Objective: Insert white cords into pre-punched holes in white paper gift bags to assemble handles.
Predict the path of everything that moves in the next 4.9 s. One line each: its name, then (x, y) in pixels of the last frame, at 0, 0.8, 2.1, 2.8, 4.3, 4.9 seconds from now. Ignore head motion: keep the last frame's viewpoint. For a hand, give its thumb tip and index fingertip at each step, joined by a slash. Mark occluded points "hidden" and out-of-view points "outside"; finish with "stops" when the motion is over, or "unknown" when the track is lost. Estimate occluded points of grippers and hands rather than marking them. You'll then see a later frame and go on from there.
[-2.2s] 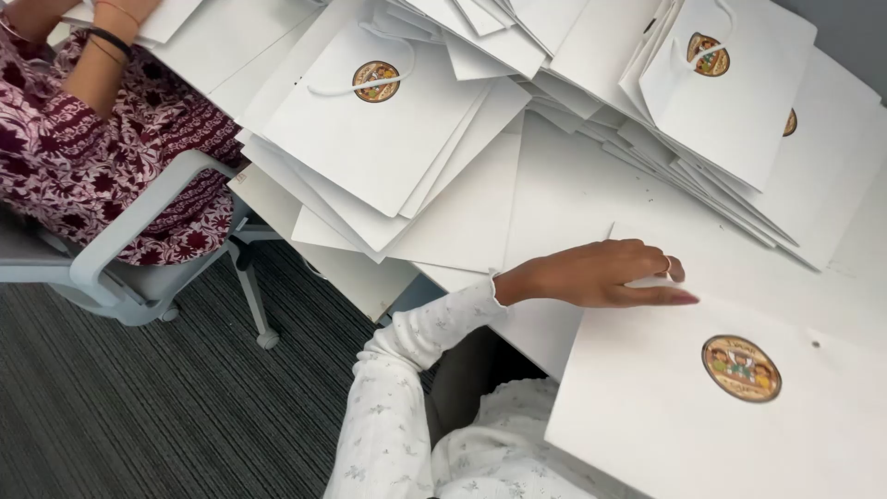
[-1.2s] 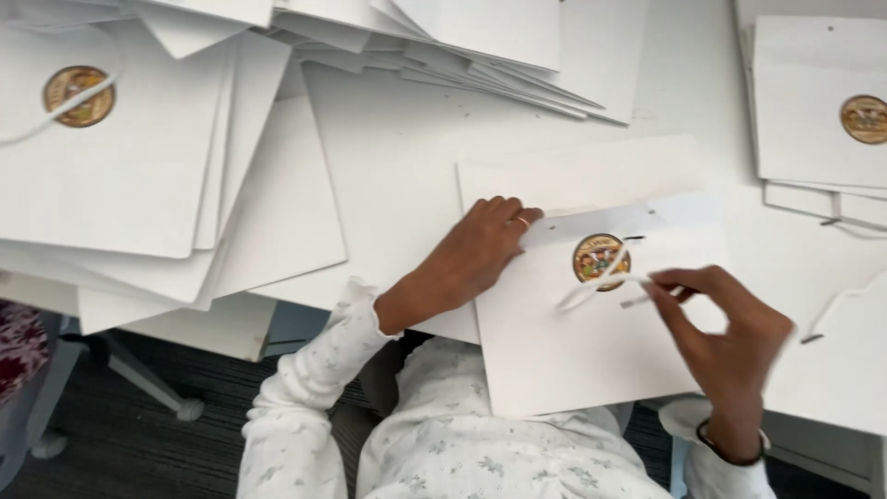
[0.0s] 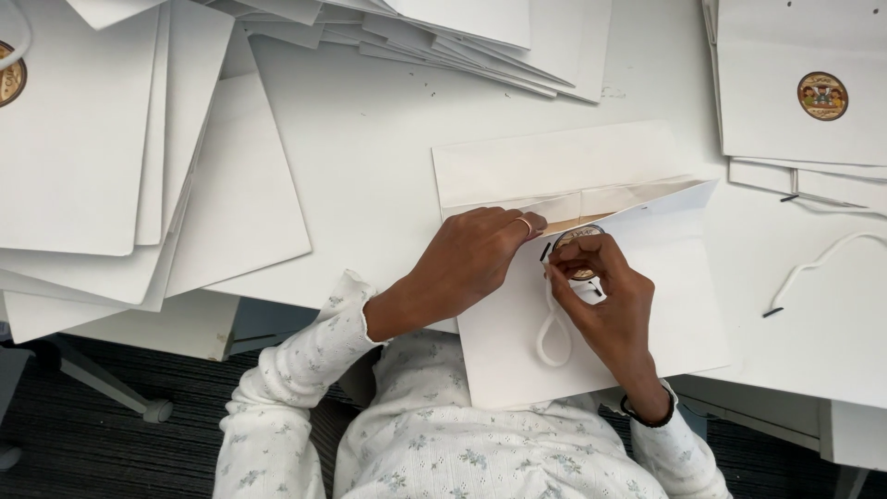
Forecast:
white cord with black tips: (553, 340) (554, 341) (537, 313) (550, 281) (586, 291) (590, 291)
left hand: (517, 239)/(535, 223) (518, 249)/(542, 222) (528, 241)/(526, 231) (532, 229)/(516, 227) (531, 282)/(538, 275) (537, 260)/(544, 252)
right hand: (551, 269)/(566, 250) (551, 269)/(568, 254) (562, 274)/(563, 245) (617, 259)/(622, 242) (649, 228)/(662, 202) (648, 222)/(674, 215)

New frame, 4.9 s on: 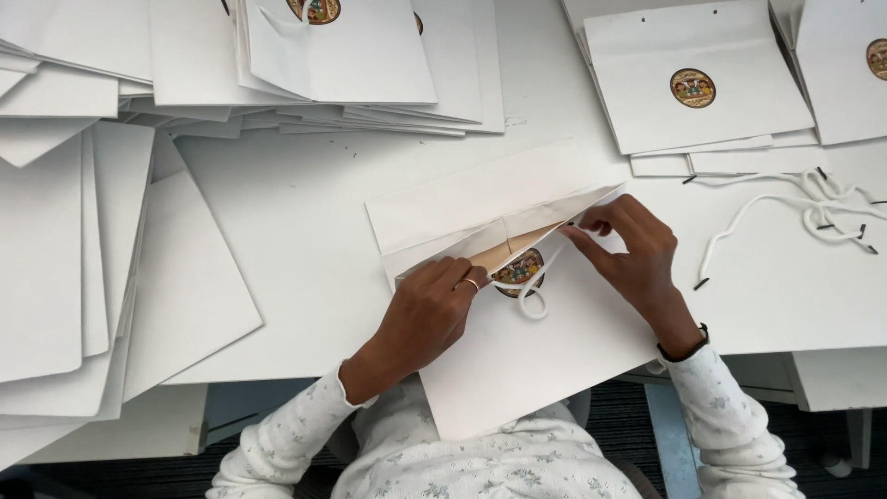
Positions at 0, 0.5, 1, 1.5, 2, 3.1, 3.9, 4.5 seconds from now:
white paper gift bag with round logo: (527, 291) (522, 291) (523, 291) (520, 289) (530, 298) (478, 316) (467, 307) (464, 305)
white cord with black tips: (532, 302) (530, 288) (539, 302) (543, 303) (540, 294) (522, 346) (510, 374) (509, 373)
white cord with black tips: (762, 200) (762, 200) (762, 200) (762, 200) (762, 200) (728, 241) (605, 290) (605, 285)
left hand: (472, 286)/(476, 278) (472, 271)/(467, 268) (482, 301)/(485, 294) (482, 307)/(490, 295) (470, 283)/(485, 264) (501, 289)/(499, 234) (477, 316)/(500, 293) (483, 316)/(501, 296)
right hand: (566, 228)/(585, 217) (573, 225)/(576, 218) (575, 227)/(587, 208) (584, 235)/(571, 222) (547, 296)/(548, 260) (678, 249)/(682, 237) (545, 286)/(548, 277) (538, 278)/(542, 272)

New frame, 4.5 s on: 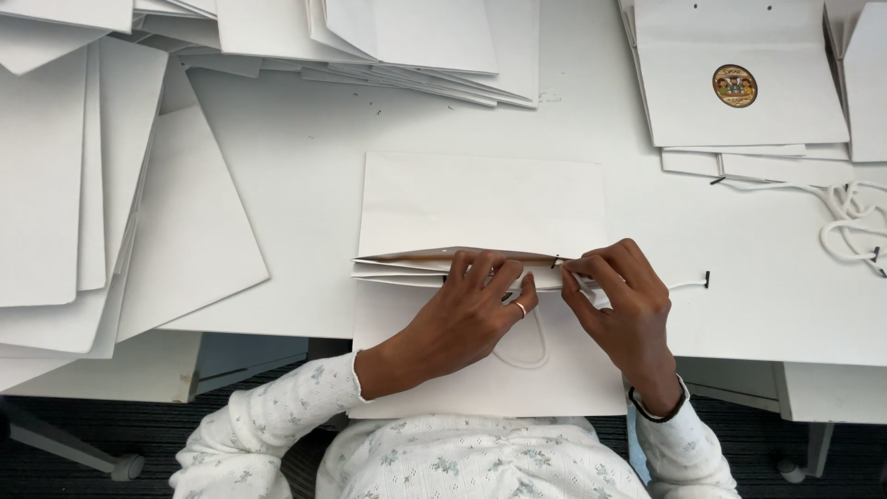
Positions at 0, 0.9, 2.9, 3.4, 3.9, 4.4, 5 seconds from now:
white cord with black tips: (631, 288) (620, 283) hidden (508, 254) (474, 248) hidden hidden
left hand: (503, 302)/(526, 285) (513, 309)/(530, 272) (509, 303)/(541, 276) (523, 311)/(536, 286) (526, 310)/(536, 288) (528, 309)/(535, 289) (517, 318)/(533, 295)

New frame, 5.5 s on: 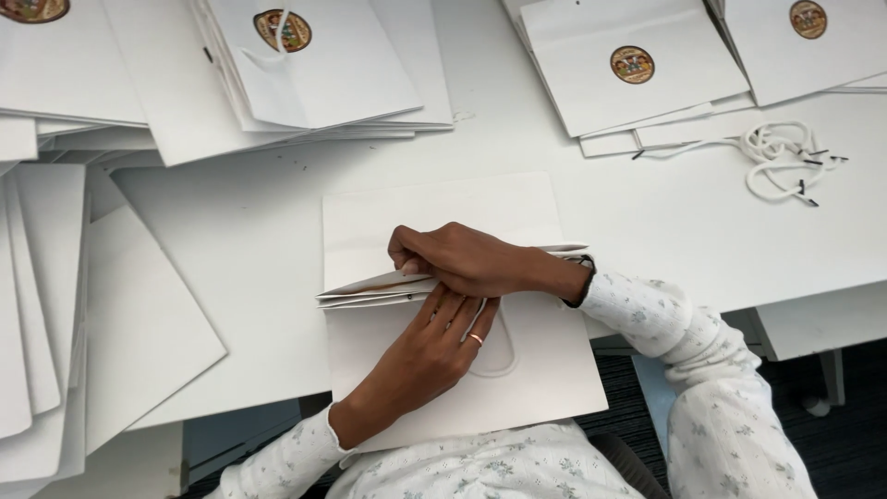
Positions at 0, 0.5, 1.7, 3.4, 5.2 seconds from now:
white paper gift bag with round logo: (457, 308) (457, 309) (484, 313) hidden hidden
white paper gift bag with round logo: (804, 42) (804, 42) (804, 42) hidden (807, 68)
left hand: (470, 332)/(489, 301) (468, 328)/(490, 297) (423, 303)/(441, 263) outside unknown
right hand: (404, 262)/(408, 265) (409, 254)/(413, 258) (472, 204)/(471, 194) (552, 260)/(573, 265) (729, 83)/(763, 96)

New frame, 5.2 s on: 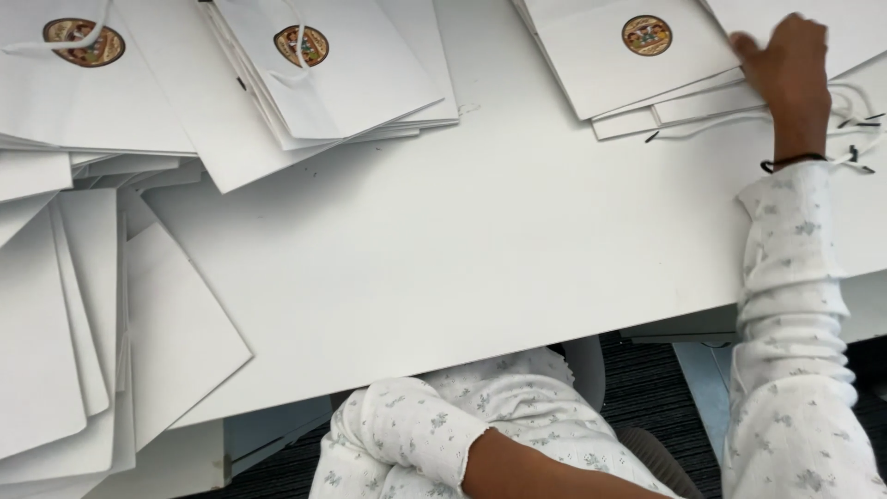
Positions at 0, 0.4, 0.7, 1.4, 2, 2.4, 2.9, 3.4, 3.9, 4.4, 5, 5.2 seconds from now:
white paper gift bag with round logo: (811, 28) (795, 21) (768, 7) (502, 312) (490, 302) (475, 299) (471, 300) (479, 295) (464, 305) (481, 305) stops
white cord with black tips: (723, 121) (723, 121) (723, 121) (723, 121) (724, 144) (544, 242) (540, 243) (544, 230) (478, 265) (677, 264) (515, 291) (514, 293)
right hand: (730, 53)/(768, 62) (832, 29)/(874, 31) outside (713, 209)/(709, 185) (624, 174)/(630, 168) (464, 285)/(446, 276) (467, 283)/(436, 269) (455, 271)/(438, 264) (571, 236)/(568, 244) (861, 249)/(860, 240) (539, 227)/(553, 216) (539, 226)/(546, 216)

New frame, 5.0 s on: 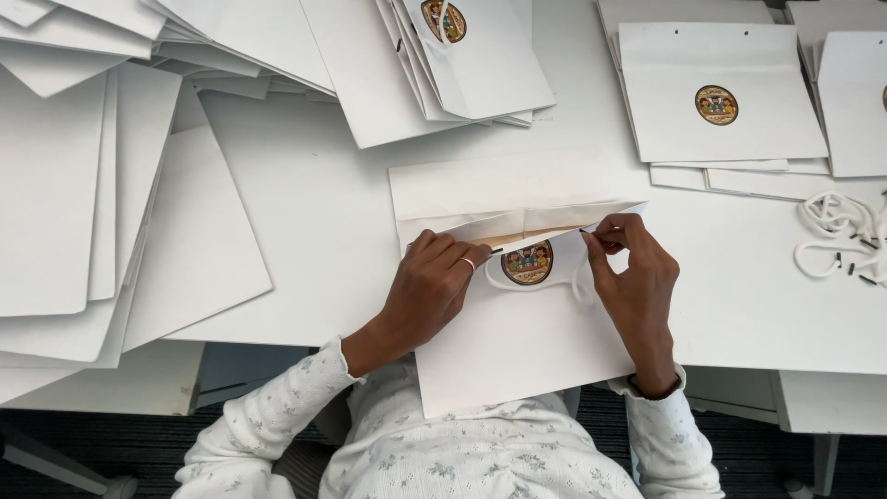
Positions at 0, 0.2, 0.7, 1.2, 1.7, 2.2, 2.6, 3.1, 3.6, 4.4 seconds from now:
white paper gift bag with round logo: (524, 284) (524, 285) (529, 287) (536, 293) (536, 301) (532, 295) (526, 294) (522, 282) stops
white cord with black tips: (543, 287) (543, 288) (560, 287) (567, 292) (570, 273) (571, 266) (575, 287) (492, 271) (483, 272) (482, 273)
white cord with black tips: hidden hidden hidden (847, 272) (835, 267) (667, 254) (684, 262) (676, 249) (630, 274) (619, 258)
left hand: (469, 266)/(482, 253) (472, 265)/(484, 254) (474, 280)/(495, 268) (473, 282)/(496, 262) (513, 267)/(504, 220) (561, 260)/(576, 209) (548, 263)/(582, 224) (545, 318)/(575, 287) stops
right hand: (587, 235)/(605, 229) (587, 235)/(598, 227) (583, 253)/(588, 229) (589, 249)/(592, 237) (831, 268)/(847, 259) (673, 246)/(681, 233) (682, 245)/(689, 230) (681, 225)/(694, 222) (622, 270)/(634, 260) (610, 255)/(619, 254)

